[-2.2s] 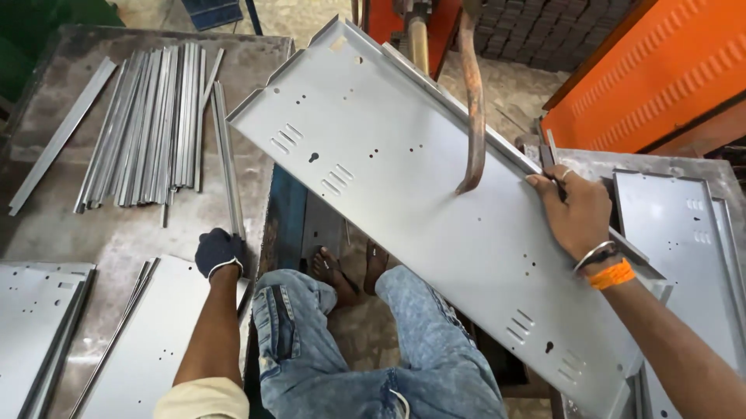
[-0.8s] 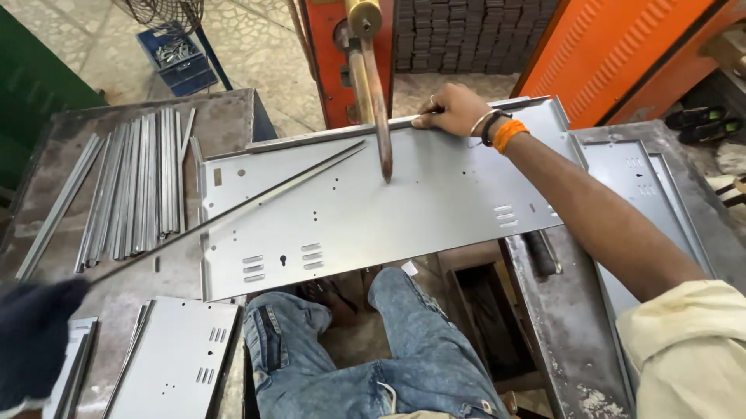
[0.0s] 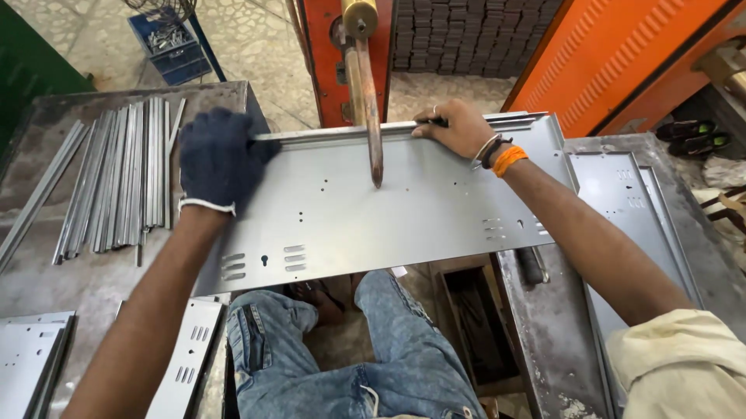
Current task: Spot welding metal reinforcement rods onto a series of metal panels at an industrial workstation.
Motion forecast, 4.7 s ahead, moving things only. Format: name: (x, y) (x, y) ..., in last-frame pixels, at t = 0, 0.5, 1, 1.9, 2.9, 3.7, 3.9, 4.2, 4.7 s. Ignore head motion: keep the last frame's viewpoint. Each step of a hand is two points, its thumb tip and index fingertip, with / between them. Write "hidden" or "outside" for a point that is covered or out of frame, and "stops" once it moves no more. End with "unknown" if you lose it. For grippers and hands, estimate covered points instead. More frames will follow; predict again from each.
grey vented metal panel: (385, 204) (373, 200) (375, 204) (384, 204) (391, 237) (458, 250) (463, 247) (495, 240) (524, 244)
thin metal reinforcement rod: (385, 132) (366, 134) (365, 139) (390, 135) (395, 164) (456, 176) (461, 177) (483, 169) (512, 172)
long metal guide bar: (396, 126) (383, 126) (375, 131) (396, 128) (401, 158) (456, 171) (461, 172) (484, 164) (512, 165)
left hand: (273, 147)/(252, 122) (221, 144)/(223, 138) (223, 150)/(224, 144) (248, 145)/(249, 139) (258, 182)/(249, 174) (329, 190)/(316, 190) (329, 197)/(320, 195) (357, 159)/(354, 150) (354, 148)/(363, 132)
right hand: (416, 134)/(416, 123) (415, 129)/(419, 124) (406, 131)/(412, 129) (409, 131)/(425, 125) (422, 161)/(440, 166) (475, 177)/(511, 178) (477, 182)/(497, 174) (496, 165)/(536, 169) (523, 164)/(563, 164)

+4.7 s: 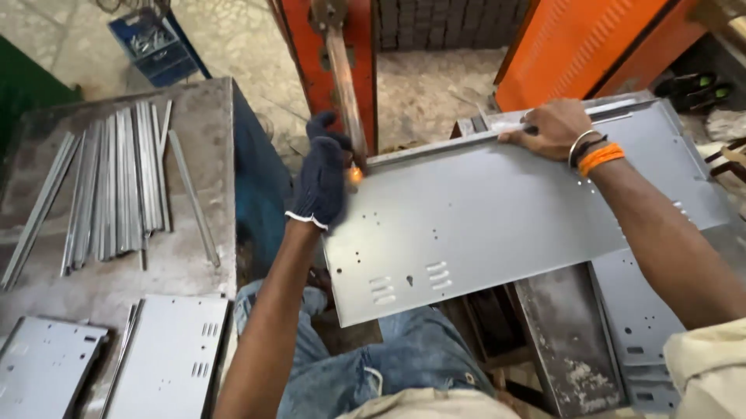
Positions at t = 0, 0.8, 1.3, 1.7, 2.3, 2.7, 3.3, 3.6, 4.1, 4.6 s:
grey vented metal panel: (507, 215) (337, 239) (298, 247) (300, 258) (217, 280) (227, 284) (280, 306) (304, 307) (306, 316) (296, 319)
thin metal reinforcement rod: (490, 142) (339, 170) (270, 178) (245, 189) (174, 210) (174, 217) (262, 260) (278, 266) (274, 277) (272, 276)
long metal guide bar: (490, 135) (346, 160) (294, 168) (281, 177) (210, 195) (220, 199) (302, 233) (321, 242) (331, 246) (367, 252)
left hand: (322, 131)/(333, 114) (208, 187)/(192, 164) (331, 166)/(321, 168) (329, 177)/(323, 174) (263, 192)/(243, 196) (270, 204)/(246, 209) (309, 241)/(293, 246) (330, 262)/(312, 248) (333, 268)/(312, 254) (321, 271)/(308, 252)
right hand: (503, 133)/(545, 130) (424, 152)/(441, 150) (397, 152)/(413, 153) (397, 163)/(416, 162) (403, 161)/(402, 158) (413, 165)/(407, 167) (418, 206)/(413, 186) (411, 248)/(409, 219) (413, 237)/(410, 218) (423, 248)/(435, 242)

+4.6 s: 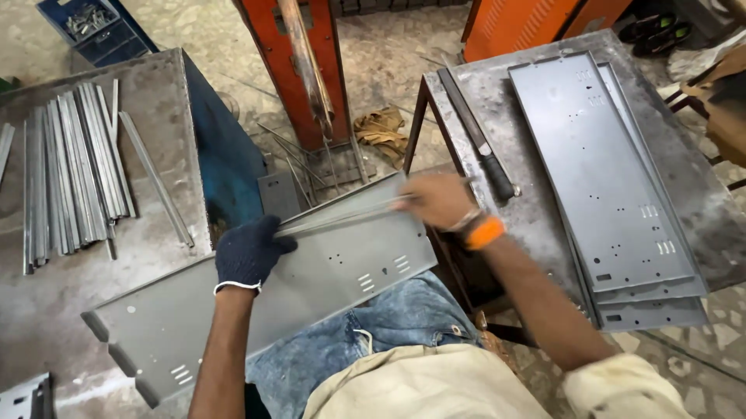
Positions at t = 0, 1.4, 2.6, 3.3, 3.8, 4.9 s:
grey vented metal panel: (270, 289) (119, 401) hidden hidden hidden hidden
grey vented metal panel: (597, 166) (597, 166) (548, 135) (505, 149) (371, 112) (323, 140)
thin metal reinforcement rod: (239, 248) (66, 416) hidden hidden hidden hidden
long metal guide bar: (338, 218) (315, 241) hidden hidden (433, 26) (398, 85)
left hand: (294, 242)/(279, 225) (280, 233)/(292, 231) (516, 204)/(513, 204) (471, 167)/(473, 157) (336, 168)/(336, 153) (210, 99)/(188, 96)
right hand: (394, 207)/(406, 200) (361, 263)/(376, 253) (531, 197)/(545, 195) (550, 163)/(544, 163) (424, 116)/(426, 95) (415, 83)/(404, 70)

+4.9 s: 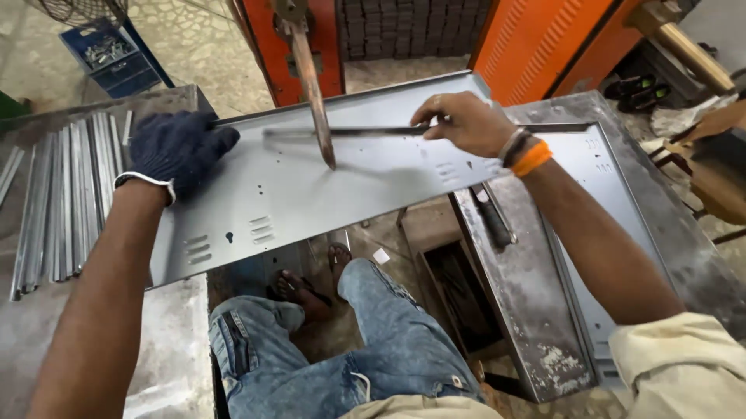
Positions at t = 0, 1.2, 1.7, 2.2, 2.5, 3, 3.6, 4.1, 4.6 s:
grey vented metal panel: (332, 180) (333, 184) (320, 183) (307, 178) (311, 179) (315, 168) (321, 184) (321, 179) (307, 180)
thin metal reinforcement rod: hidden hidden (142, 202) (145, 201) (151, 217) (106, 212) (246, 169) (330, 115) (320, 116)
long metal guide bar: (408, 130) (350, 106) (387, 119) (385, 119) (387, 118) (367, 104) (343, 102) (348, 103) (332, 106)
left hand: (225, 133)/(203, 128) (213, 133)/(212, 128) (135, 224)/(131, 226) (186, 261)/(169, 272) (172, 281)/(165, 291) (112, 312)/(116, 301) (93, 227)/(89, 223) (225, 133)/(203, 125) (166, 133)/(176, 126)
right hand: (424, 130)/(415, 117) (377, 96)/(383, 97) (404, 127)/(411, 122) (403, 130)/(410, 121) (402, 127)/(408, 118) (389, 107)/(392, 99) (371, 96)/(366, 89) (370, 103)/(380, 96) (366, 107)/(365, 100)

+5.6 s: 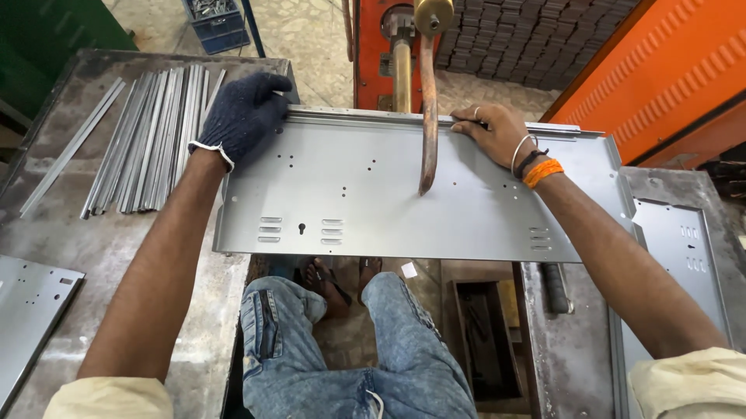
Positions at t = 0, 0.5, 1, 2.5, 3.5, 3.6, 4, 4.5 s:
grey vented metal panel: (414, 190) (425, 195) (420, 194) (455, 252) (561, 265) (564, 263) (572, 271) (384, 253)
thin metal reinforcement rod: (420, 125) (438, 126) (435, 123) (466, 177) (556, 189) (559, 187) (567, 195) (390, 178)
long metal guide bar: (431, 119) (444, 119) (440, 117) (471, 171) (560, 183) (563, 180) (571, 189) (393, 171)
left hand: (285, 100)/(289, 86) (299, 113)/(300, 106) (299, 116)/(289, 112) (322, 171)/(317, 166) (418, 152)/(415, 122) (421, 152)/(417, 121) (426, 161)/(431, 136) (272, 185)/(257, 180)
right hand: (456, 126)/(454, 115) (461, 125)/(461, 115) (464, 120)/(475, 125) (495, 178)/(515, 181) (566, 188)/(596, 186) (570, 188)/(607, 190) (575, 194)/(614, 197) (479, 177)/(490, 174)

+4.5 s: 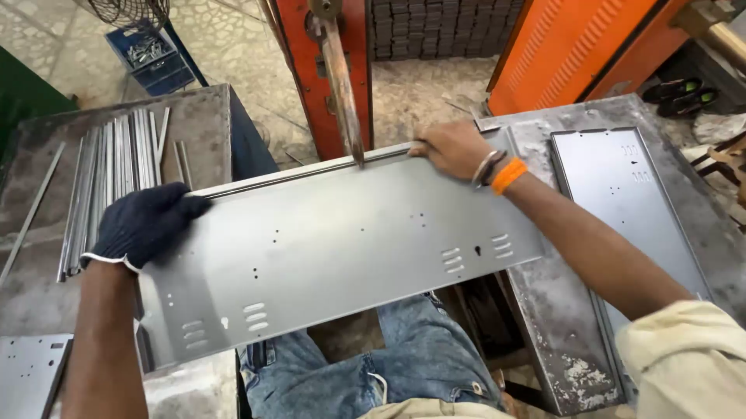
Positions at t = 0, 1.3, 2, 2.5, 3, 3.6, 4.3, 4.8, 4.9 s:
grey vented metal panel: (338, 244) (249, 277) (233, 287) (250, 292) (308, 320) (313, 328) (219, 360) outside outside
thin metal reinforcement rod: (326, 171) (205, 206) (194, 220) (212, 236) (285, 274) (272, 291) (158, 370) outside outside
long metal guide bar: (326, 164) (241, 192) (228, 203) (240, 219) (333, 250) (343, 263) (458, 232) (351, 285) (348, 288)
left hand: (209, 204)/(196, 204) (294, 189)/(267, 194) (272, 204)/(244, 207) (287, 215)/(260, 220) (342, 265)/(318, 262) (334, 278)/(316, 269) (188, 312)/(192, 310) (106, 400)/(86, 395) (165, 353)/(156, 343)
right hand: (411, 151)/(422, 145) (396, 164)/(391, 155) (410, 169)/(401, 166) (418, 172)/(406, 158) (404, 252)/(404, 225) (356, 269)/(358, 258) (505, 252)/(510, 246) (389, 292)/(399, 284) (385, 295)/(395, 288)

